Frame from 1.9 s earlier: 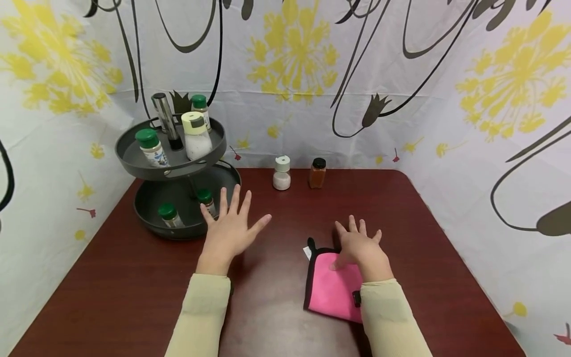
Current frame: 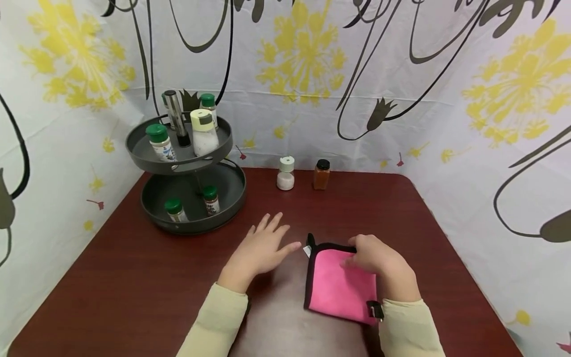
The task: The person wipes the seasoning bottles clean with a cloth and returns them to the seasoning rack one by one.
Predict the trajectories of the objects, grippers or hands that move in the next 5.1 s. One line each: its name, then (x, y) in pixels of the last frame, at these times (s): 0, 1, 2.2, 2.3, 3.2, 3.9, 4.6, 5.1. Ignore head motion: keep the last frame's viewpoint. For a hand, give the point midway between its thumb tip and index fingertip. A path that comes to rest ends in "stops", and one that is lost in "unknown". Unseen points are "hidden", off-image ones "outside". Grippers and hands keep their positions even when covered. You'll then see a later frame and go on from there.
pink cloth with black trim: (342, 284) (315, 245) (326, 227) (331, 225) (348, 220) (343, 213) (329, 211) (319, 203)
glass salt shaker with pale green lid: (285, 174) (285, 174) (285, 174) (285, 174) (287, 171) (286, 171) (275, 207) (288, 211)
left hand: (301, 235) (315, 229) (300, 181) (299, 175) (291, 162) (295, 159) (287, 195) (300, 207)
right hand: (350, 256) (327, 226) (338, 217) (344, 214) (359, 210) (355, 204) (346, 199) (314, 211)

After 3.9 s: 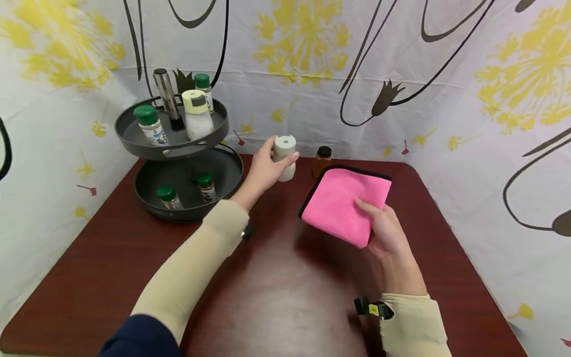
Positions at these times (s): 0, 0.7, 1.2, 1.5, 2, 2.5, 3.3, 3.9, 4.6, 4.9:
pink cloth with black trim: (345, 204) (331, 201) (320, 193) (297, 188) (308, 188) (309, 185) (312, 186) (306, 184) (327, 185) (319, 185)
glass salt shaker with pale green lid: (285, 159) (273, 197) (287, 202) (286, 202) (285, 202) (303, 208) (305, 210) (302, 209) (297, 203) (294, 194)
left hand: (295, 146) (286, 184) (300, 197) (300, 205) (297, 194) (309, 207) (314, 205) (312, 206) (305, 188) (305, 186)
right hand: (359, 195) (349, 190) (315, 202) (299, 191) (306, 199) (308, 189) (306, 186) (303, 186) (331, 171) (313, 183)

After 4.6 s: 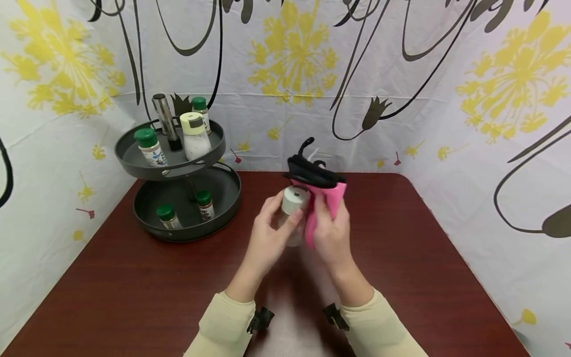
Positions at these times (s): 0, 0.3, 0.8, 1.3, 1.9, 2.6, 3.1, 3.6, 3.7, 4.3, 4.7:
pink cloth with black trim: (321, 195) (314, 195) (313, 205) (322, 208) (287, 205) (323, 198) (293, 204) (301, 231) (310, 226) (297, 199) (292, 220)
glass salt shaker with pale green lid: (294, 213) (290, 205) (289, 202) (271, 203) (263, 195) (278, 210) (271, 205) (256, 198) (256, 199) (275, 211) (259, 201)
left hand: (301, 199) (301, 197) (297, 189) (275, 183) (273, 183) (279, 189) (276, 184) (253, 177) (253, 178) (278, 187) (264, 180)
right hand: (324, 182) (308, 194) (308, 207) (336, 196) (295, 213) (337, 190) (296, 221) (314, 232) (323, 215) (304, 216) (305, 236)

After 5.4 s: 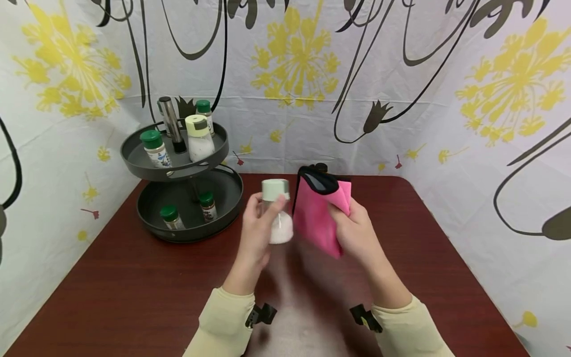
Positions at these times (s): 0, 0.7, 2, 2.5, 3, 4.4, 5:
pink cloth with black trim: (319, 210) (303, 195) (316, 211) (335, 193) (300, 234) (312, 236) (309, 223)
glass salt shaker with pale green lid: (277, 211) (282, 199) (288, 213) (292, 217) (279, 200) (281, 213) (284, 218)
left hand: (282, 196) (290, 187) (297, 191) (298, 199) (287, 193) (288, 196) (293, 198)
right hand: (331, 202) (302, 195) (319, 197) (331, 189) (307, 228) (321, 220) (312, 214)

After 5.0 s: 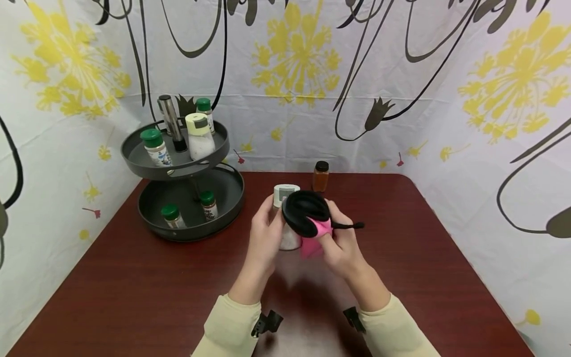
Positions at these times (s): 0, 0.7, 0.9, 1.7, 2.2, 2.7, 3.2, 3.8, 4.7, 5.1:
pink cloth with black trim: (310, 222) (313, 220) (309, 223) (296, 210) (335, 210) (321, 200) (311, 216) (326, 205) (305, 238) (323, 198)
glass salt shaker with pale green lid: (285, 217) (284, 214) (280, 211) (270, 203) (276, 214) (293, 216) (281, 212) (290, 212) (283, 206) (293, 212)
left hand: (294, 197) (296, 199) (291, 196) (283, 189) (279, 195) (302, 205) (290, 200) (295, 199) (288, 194) (300, 199)
right hand: (313, 213) (331, 197) (323, 214) (312, 212) (344, 200) (316, 212) (306, 229) (334, 195) (308, 229) (322, 194)

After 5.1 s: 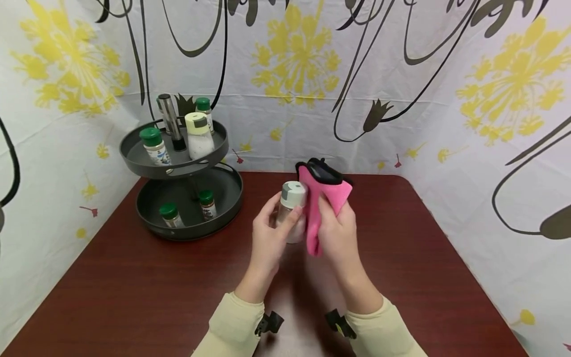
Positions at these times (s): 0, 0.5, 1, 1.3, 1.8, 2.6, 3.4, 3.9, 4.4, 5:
pink cloth with black trim: (322, 197) (308, 219) (320, 201) (310, 198) (309, 219) (314, 212) (321, 197) (308, 217) (322, 205) (308, 202)
left hand: (299, 199) (290, 194) (288, 198) (294, 198) (285, 195) (292, 195) (297, 197) (285, 193) (295, 201) (294, 201)
right hand: (321, 194) (300, 224) (322, 196) (302, 204) (301, 224) (305, 215) (319, 197) (301, 224) (327, 199) (307, 210)

